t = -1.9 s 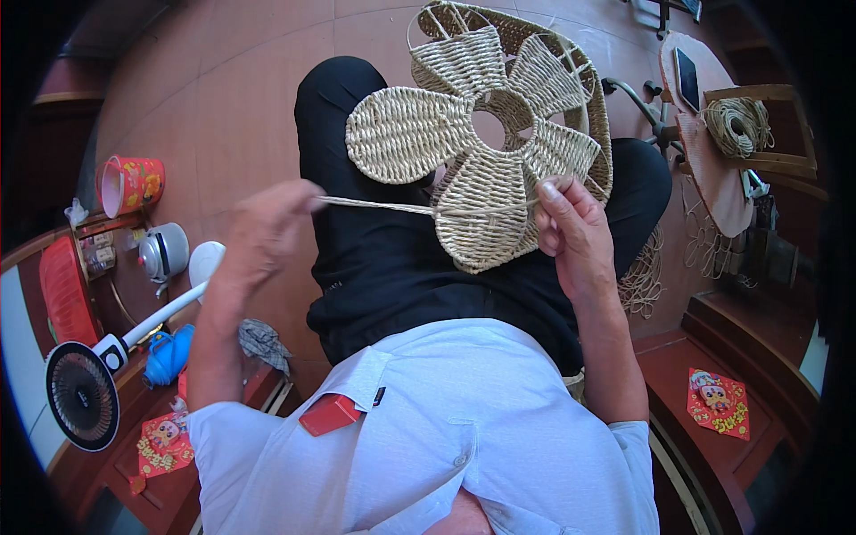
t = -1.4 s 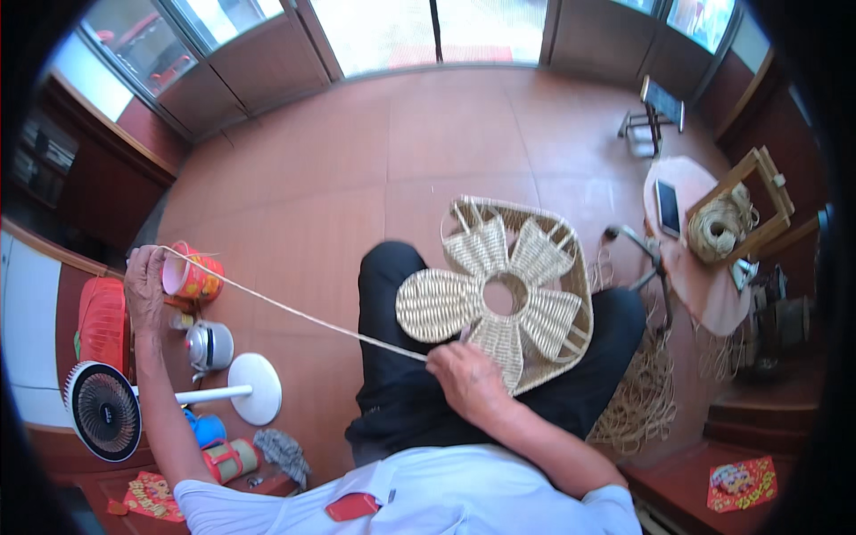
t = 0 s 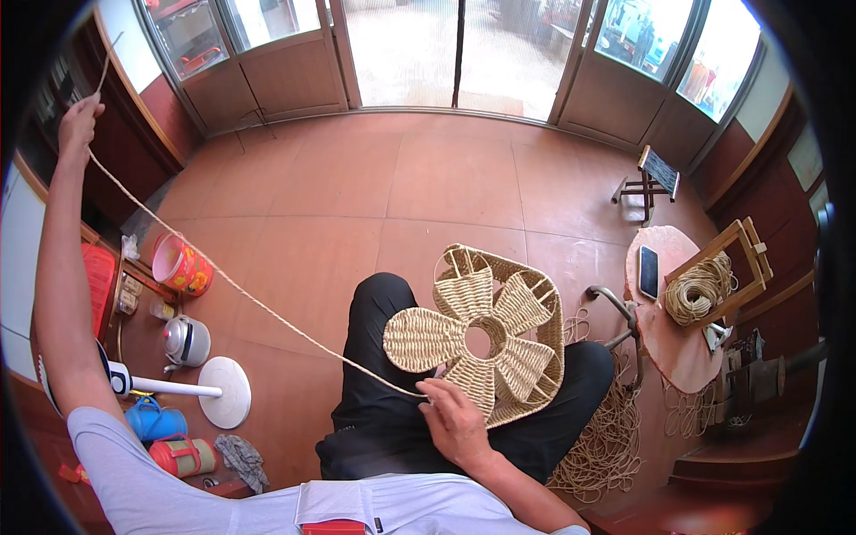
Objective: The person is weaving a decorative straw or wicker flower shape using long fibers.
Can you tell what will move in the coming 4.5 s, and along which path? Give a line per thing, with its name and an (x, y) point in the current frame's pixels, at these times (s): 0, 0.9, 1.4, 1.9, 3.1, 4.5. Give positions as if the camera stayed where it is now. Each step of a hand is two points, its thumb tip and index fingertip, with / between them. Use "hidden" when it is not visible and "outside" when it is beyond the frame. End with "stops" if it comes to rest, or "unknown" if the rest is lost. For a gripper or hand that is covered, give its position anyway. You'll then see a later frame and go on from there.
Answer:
long straw cord: (241, 290) (420, 394) (398, 398) (349, 388) (364, 387) (373, 384)
left hand: (97, 95)/(100, 102) (409, 394)/(405, 391) (421, 398)/(416, 398) (423, 395)/(417, 399) (451, 402)/(454, 395) (451, 407)/(459, 401)
right hand: (423, 408)/(420, 388) (490, 430)/(503, 403) (479, 414)/(470, 396) (480, 413)/(472, 395) (472, 407)/(470, 396) (467, 411)/(469, 394)

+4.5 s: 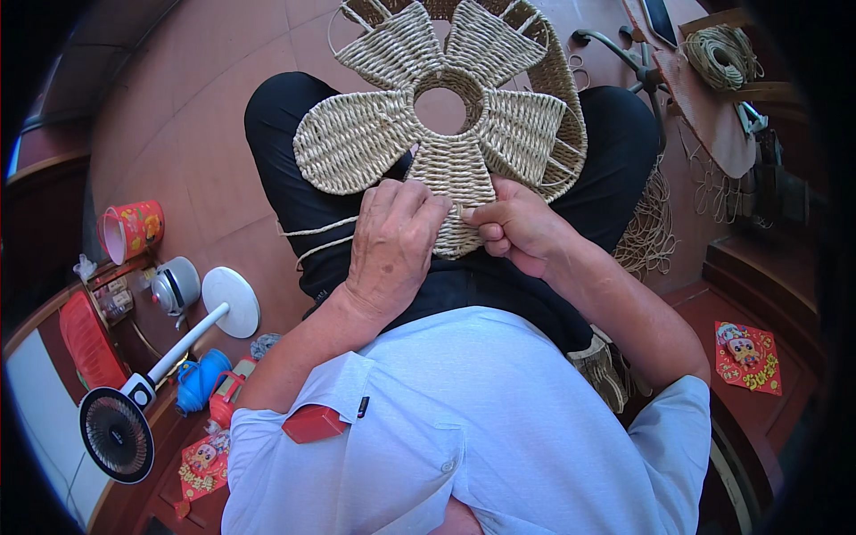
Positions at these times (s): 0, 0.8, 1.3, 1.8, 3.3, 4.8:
left hand: (437, 217)/(444, 205) (464, 210)/(465, 200) (447, 230)/(465, 207) (450, 223)/(451, 212) (451, 219)/(464, 203) (454, 228)/(465, 204)
right hand: (462, 214)/(458, 187) (495, 212)/(478, 183) (495, 214)/(472, 186) (497, 215)/(473, 181) (503, 204)/(481, 168) (497, 211)/(465, 190)

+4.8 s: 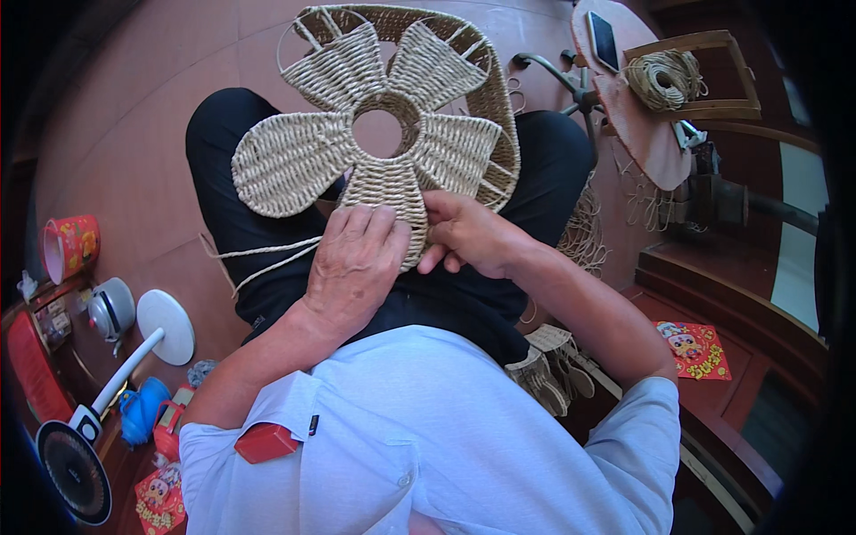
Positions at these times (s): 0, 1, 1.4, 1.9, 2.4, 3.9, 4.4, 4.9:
long straw cord: (262, 250) (260, 253) (260, 253) (236, 255) (322, 237) (474, 234) stops
left hand: (388, 251)/(398, 227) (389, 252)/(394, 235) (390, 252)/(393, 235) (345, 223)/(354, 209) (295, 231)/(298, 214) (341, 230)/(349, 241) (379, 261)/(371, 225) (382, 257)/(392, 226)
right hand: (429, 233)/(398, 212) (420, 244)/(390, 225) (411, 241)/(387, 222) (431, 240)/(407, 216) (518, 221)/(503, 199) (506, 230)/(531, 230) stops

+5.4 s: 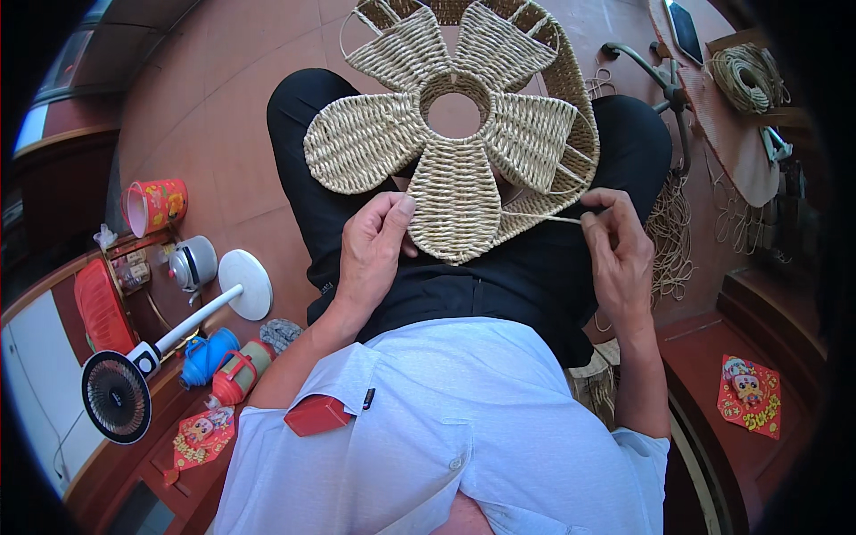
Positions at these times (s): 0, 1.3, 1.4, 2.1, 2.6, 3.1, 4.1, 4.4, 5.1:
woven straw flower frame: (453, 115) (457, 119) (455, 118) (481, 102) (470, 117) (453, 114) stops
long straw cord: (555, 218) (598, 240) (597, 242) hidden hidden (531, 225) (520, 216) stops
orange-handled scissors: hidden hidden hidden (347, 241) (379, 228) (386, 235) (434, 281) (454, 271) (472, 262)
left hand: (414, 203)/(422, 202) (437, 209)/(437, 211) (439, 201)/(442, 194) (289, 231)/(297, 228) (396, 243)/(393, 248) (336, 209)/(342, 213) (453, 318)/(446, 340) (476, 297)/(462, 326) (503, 288)/(493, 310)
right hand: (583, 220)/(585, 209) (486, 213)/(494, 176) (485, 209)/(492, 179) (550, 217)/(549, 210) (557, 221)/(562, 221) (544, 230)/(554, 230) (533, 221)/(543, 222) stops

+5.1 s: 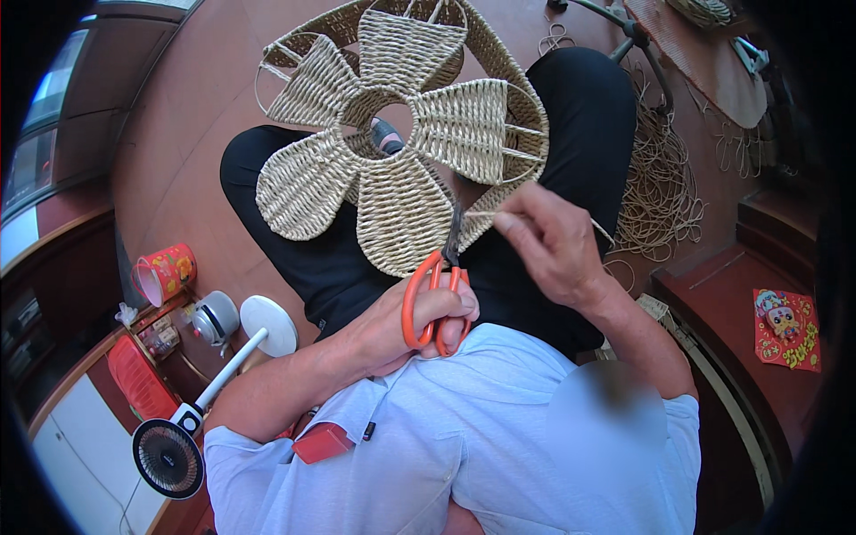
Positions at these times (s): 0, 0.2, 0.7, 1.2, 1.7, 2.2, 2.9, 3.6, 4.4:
woven straw flower frame: (389, 128) (389, 128) (384, 131) (404, 128) (407, 124) (385, 69) (372, 83) (374, 98) (393, 120)
long straw cord: (488, 214) (541, 167) hidden hidden hidden hidden hidden hidden hidden
orange-handled scissors: (441, 278) (381, 282) hidden hidden hidden (334, 277) (334, 277) hidden hidden
left hand: (476, 299)/(474, 321) (419, 308)/(418, 330) (330, 258)/(331, 263) (270, 237)/(281, 236) (388, 234)/(401, 240) (316, 126)/(333, 129) (285, 148)/(307, 149) (280, 141)/(299, 140) (266, 122)/(289, 131)
right hand: (503, 219)/(512, 218) (559, 174)/(562, 180) (487, 66)/(495, 65) (485, 85)/(494, 85) (495, 83)/(498, 82) (515, 58)/(521, 61) (503, 44)/(520, 60) (473, 132)/(490, 150) (492, 159)/(489, 174)

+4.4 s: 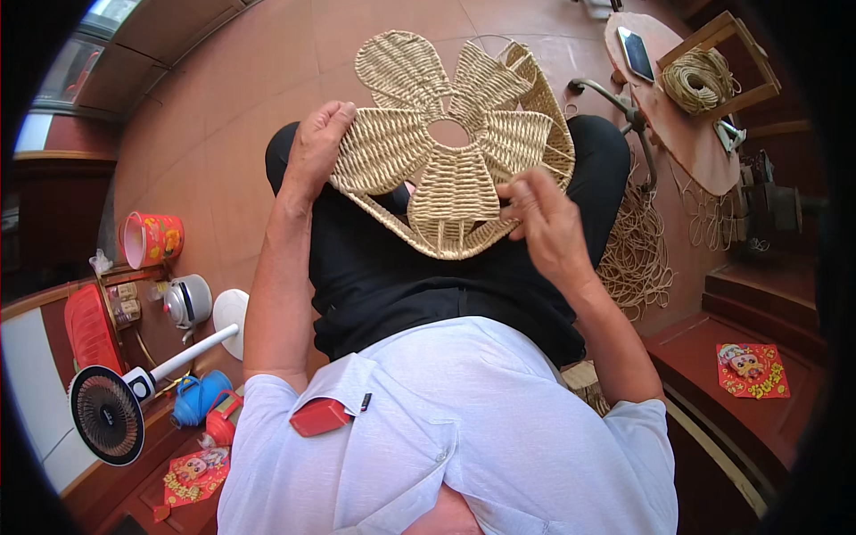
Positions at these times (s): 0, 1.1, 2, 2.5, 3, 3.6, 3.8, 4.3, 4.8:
long straw cord: hidden hidden (332, 227) (357, 253) (396, 207) (423, 221) (425, 224) (440, 218) (356, 217)
left hand: (349, 107)/(363, 123) (564, 278)/(579, 218) (116, 220)/(132, 249) (246, 203)/(241, 175) (366, 214)/(376, 199) (413, 218)/(418, 229) (417, 220)/(424, 235) (415, 214)/(419, 200) (469, 242)/(470, 235)
right hand: (527, 181)/(519, 196) (560, 201)/(536, 222) (497, 227)/(492, 220) (448, 252)/(461, 244) (473, 222)/(472, 213) (473, 239)/(448, 176) (466, 235)/(443, 175) (469, 238)/(461, 204) (527, 217)/(528, 213)

